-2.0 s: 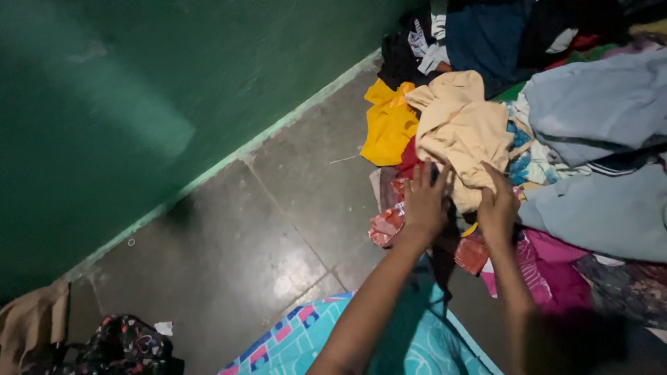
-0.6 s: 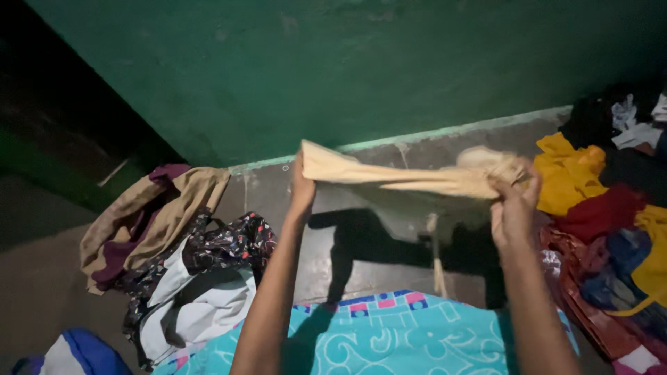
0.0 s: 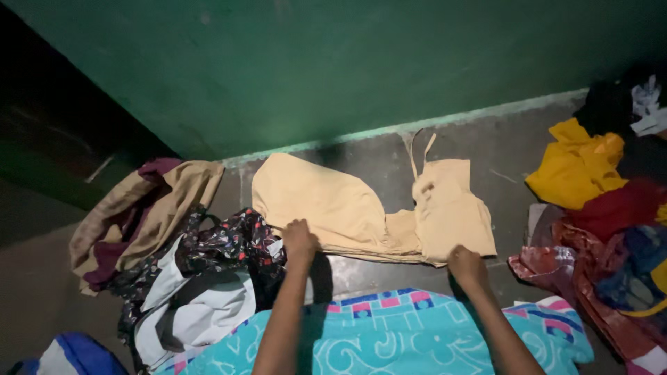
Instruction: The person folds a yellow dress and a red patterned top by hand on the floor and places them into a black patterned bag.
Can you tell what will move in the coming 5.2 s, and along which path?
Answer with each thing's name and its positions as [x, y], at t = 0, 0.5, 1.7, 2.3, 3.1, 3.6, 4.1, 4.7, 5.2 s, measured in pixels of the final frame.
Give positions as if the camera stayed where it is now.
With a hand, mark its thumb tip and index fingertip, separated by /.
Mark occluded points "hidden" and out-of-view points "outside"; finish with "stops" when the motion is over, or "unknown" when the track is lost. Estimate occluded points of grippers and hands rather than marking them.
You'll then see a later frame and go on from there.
pale yellow dress: [380, 219] [379, 217] [394, 222] [409, 215] [429, 104] [390, 195] [398, 234] [394, 222] [396, 213]
left hand: [309, 234]/[303, 228] [382, 259]/[381, 256] [350, 222]/[352, 212] [266, 198]/[260, 195] [212, 112]/[199, 98] [283, 240]/[272, 238] [290, 258]/[285, 249] [276, 229]/[276, 225] [330, 201]/[326, 190]
right hand: [454, 251]/[455, 254] [408, 263]/[399, 249] [469, 236]/[462, 228] [589, 214]/[576, 182] [625, 137]/[631, 87] [514, 246]/[503, 229] [519, 270]/[505, 259] [526, 223]/[527, 223] [455, 199]/[453, 185]

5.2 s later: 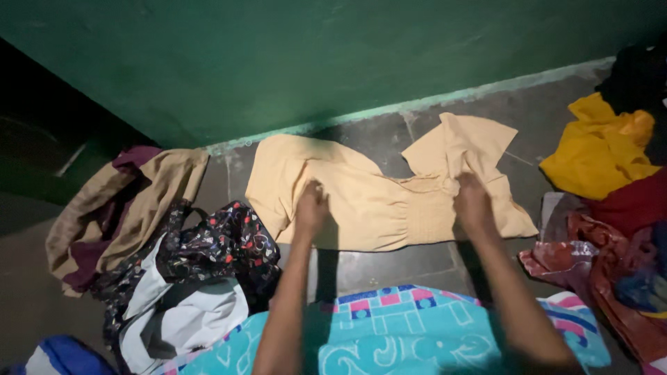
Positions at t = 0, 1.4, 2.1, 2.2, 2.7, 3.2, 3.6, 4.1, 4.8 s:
pale yellow dress: [396, 206] [405, 211] [387, 207] [388, 209] [399, 226] [434, 143] [396, 203] [391, 211] [394, 204]
left hand: [324, 193]/[318, 180] [315, 236]/[310, 240] [270, 227]/[265, 217] [274, 228]/[267, 216] [234, 177]/[237, 171] [236, 176]/[235, 163] [286, 243]/[282, 239] [318, 250]/[301, 250] [370, 259]/[366, 247]
right hand: [462, 190]/[459, 175] [477, 228]/[475, 226] [491, 220]/[486, 221] [478, 213]/[478, 214] [559, 145]/[557, 149] [617, 172]/[618, 156] [484, 252]/[490, 246] [454, 259]/[462, 245] [433, 254]/[432, 249]

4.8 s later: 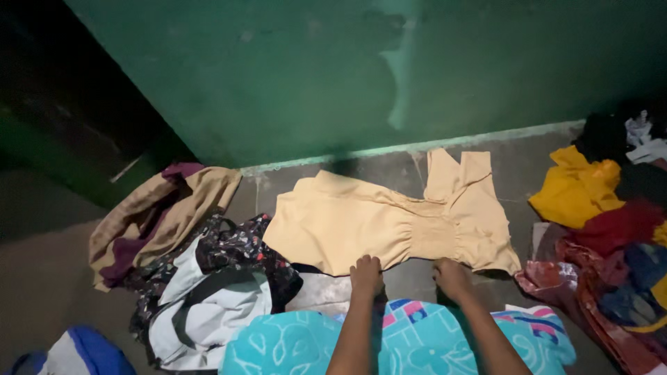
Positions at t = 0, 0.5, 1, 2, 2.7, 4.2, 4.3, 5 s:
pale yellow dress: [401, 224] [399, 231] [394, 252] [401, 258] [407, 240] [411, 178] [409, 183] [412, 191]
left hand: [379, 272]/[375, 262] [372, 270]/[373, 265] [377, 265]/[375, 266] [390, 254]/[392, 246] [324, 255]/[319, 241] [322, 221]/[315, 220] [342, 248]/[339, 245] [364, 260]/[357, 252]
right hand: [435, 270]/[434, 267] [439, 266]/[433, 256] [429, 262]/[421, 256] [426, 240]/[424, 239] [482, 228]/[488, 222] [472, 215]/[483, 193] [438, 234]/[451, 204] [416, 265]/[413, 254]

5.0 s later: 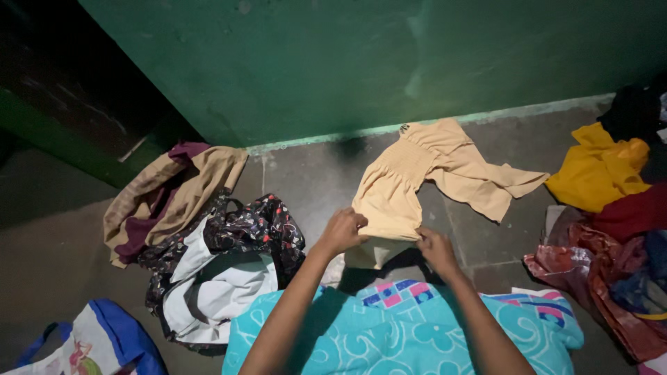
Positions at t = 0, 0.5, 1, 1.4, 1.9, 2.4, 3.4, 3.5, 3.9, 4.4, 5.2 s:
pale yellow dress: [417, 169] [416, 171] [418, 170] [416, 171] [416, 174] [418, 173] [420, 212] [441, 162] [419, 142] [400, 207] [401, 185]
left hand: [367, 238]/[360, 230] [375, 243]/[381, 234] [399, 237]/[399, 217] [411, 254]/[405, 234] [397, 234]/[397, 226] [387, 245]/[389, 226] [359, 155]/[364, 136] [345, 125]/[342, 90] [329, 191]/[344, 180] [346, 275]/[348, 267] [375, 244]/[380, 229]
right hand: [420, 243]/[418, 233] [403, 246]/[396, 230] [393, 245]/[389, 213] [407, 237]/[405, 229] [420, 245]/[419, 243] [433, 226]/[435, 221] [495, 163]/[496, 151] [524, 123]/[529, 115] [504, 170]/[505, 163] [450, 276]/[448, 271] [424, 253]/[420, 229]

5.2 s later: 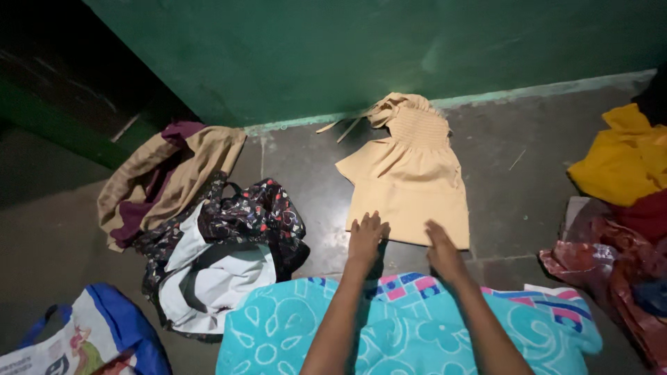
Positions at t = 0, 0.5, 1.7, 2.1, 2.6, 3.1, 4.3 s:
pale yellow dress: [410, 175] [408, 176] [468, 98] [426, 194] stops
left hand: [380, 238]/[386, 222] [360, 237]/[363, 220] [383, 142]/[378, 116] [366, 242]/[361, 232] [372, 223]/[369, 210] [392, 264]/[392, 233] [376, 241]/[364, 226]
right hand: [432, 250]/[429, 224] [448, 247]/[442, 229] [570, 157]/[559, 136] [466, 268]/[456, 261] [455, 238]/[461, 213] [422, 267]/[428, 238] [429, 265]/[434, 244]

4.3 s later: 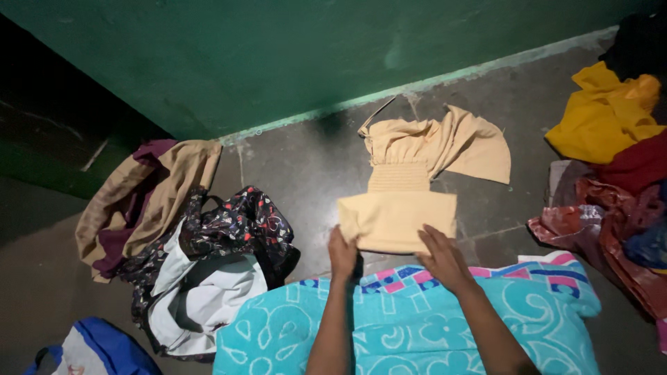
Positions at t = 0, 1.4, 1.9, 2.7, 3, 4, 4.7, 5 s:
pale yellow dress: [404, 185] [368, 180] [367, 181] [369, 184] [380, 193] [379, 197] stops
left hand: [363, 238]/[349, 224] [348, 229]/[346, 213] [347, 229]/[345, 213] [347, 232]/[346, 216] [346, 240]/[351, 222] [346, 239]/[352, 224] [351, 237]/[351, 230] [353, 237]/[353, 230]
right hand: [418, 255]/[421, 232] [424, 208]/[402, 184] [447, 200]/[444, 186] [471, 193]/[476, 179] [479, 213]/[490, 219] [430, 200]/[445, 189] [416, 176]/[422, 166] [415, 172]/[416, 168]

